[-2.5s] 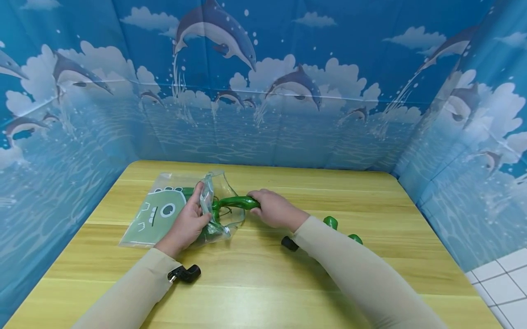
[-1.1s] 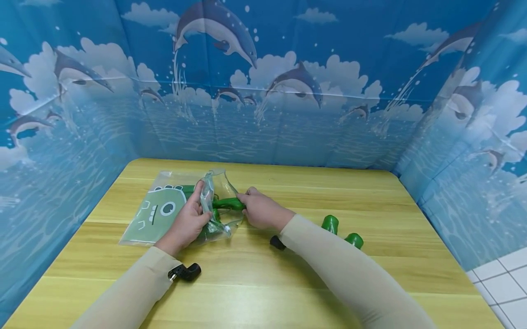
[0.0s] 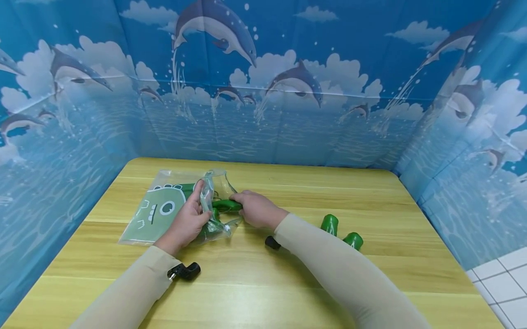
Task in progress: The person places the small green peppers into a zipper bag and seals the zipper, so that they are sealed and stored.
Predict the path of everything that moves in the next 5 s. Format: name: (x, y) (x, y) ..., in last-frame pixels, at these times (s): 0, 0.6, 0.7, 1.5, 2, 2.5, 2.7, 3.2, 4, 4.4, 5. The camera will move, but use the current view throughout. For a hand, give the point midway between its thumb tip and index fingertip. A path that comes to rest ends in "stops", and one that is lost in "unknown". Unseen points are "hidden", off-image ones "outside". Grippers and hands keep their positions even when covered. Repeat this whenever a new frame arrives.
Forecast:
small green pepper: (226, 205) (223, 204) (222, 204) (220, 203) (217, 202) (214, 202) (214, 201) (211, 199) (208, 197) (206, 197) (204, 196)

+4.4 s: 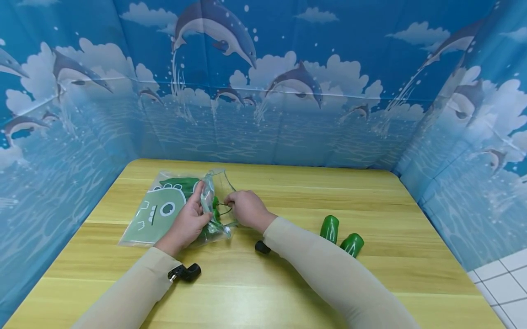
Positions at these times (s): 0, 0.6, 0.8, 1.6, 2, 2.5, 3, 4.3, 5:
small green pepper: (351, 245) (351, 245) (351, 245) (351, 245) (351, 245) (351, 245) (351, 245) (368, 264) (372, 260)
right hand: (234, 204) (235, 204) (236, 203) (253, 200) (277, 198) (312, 201) (335, 213) (352, 252) (357, 255)

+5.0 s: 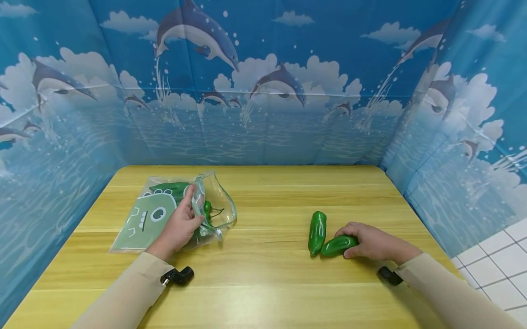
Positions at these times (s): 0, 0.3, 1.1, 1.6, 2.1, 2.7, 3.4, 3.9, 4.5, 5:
small green pepper: (339, 245) (341, 245) (344, 247) (345, 247) (343, 246) (343, 239) (316, 204) (286, 196) (245, 195) (223, 200)
right hand: (345, 249) (345, 248) (346, 248) (346, 248) (346, 248) (347, 241) (324, 206) (298, 196) (264, 198) (243, 203)

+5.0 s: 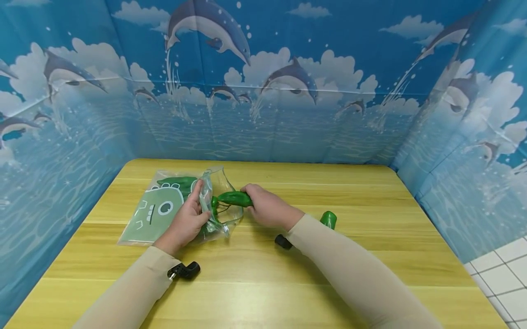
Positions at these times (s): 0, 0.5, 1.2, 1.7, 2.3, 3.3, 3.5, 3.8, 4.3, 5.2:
small green pepper: (235, 198) (228, 203) (225, 204) (224, 203) (221, 203) (219, 203) (218, 203) stops
right hand: (251, 200) (244, 203) (241, 202) (239, 202) (238, 202) (236, 200) (238, 201) (237, 201) stops

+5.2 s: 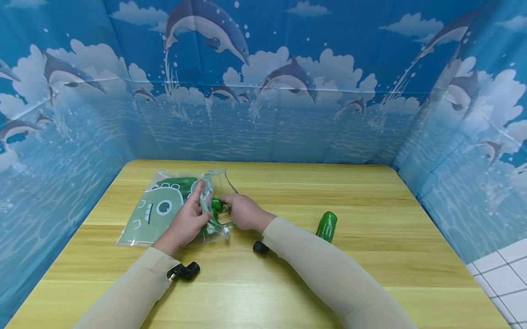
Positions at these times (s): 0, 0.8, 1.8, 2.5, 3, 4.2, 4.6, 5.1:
right hand: (233, 204) (237, 201) (279, 198) (316, 209) (327, 218) (331, 233) stops

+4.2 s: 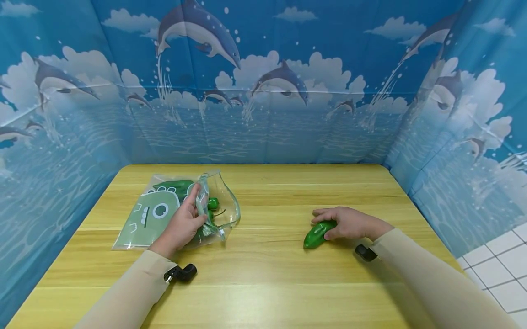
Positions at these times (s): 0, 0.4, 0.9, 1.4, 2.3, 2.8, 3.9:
small green pepper: (319, 234) (319, 233) (318, 233) (318, 233) (318, 233) (318, 233) (315, 222)

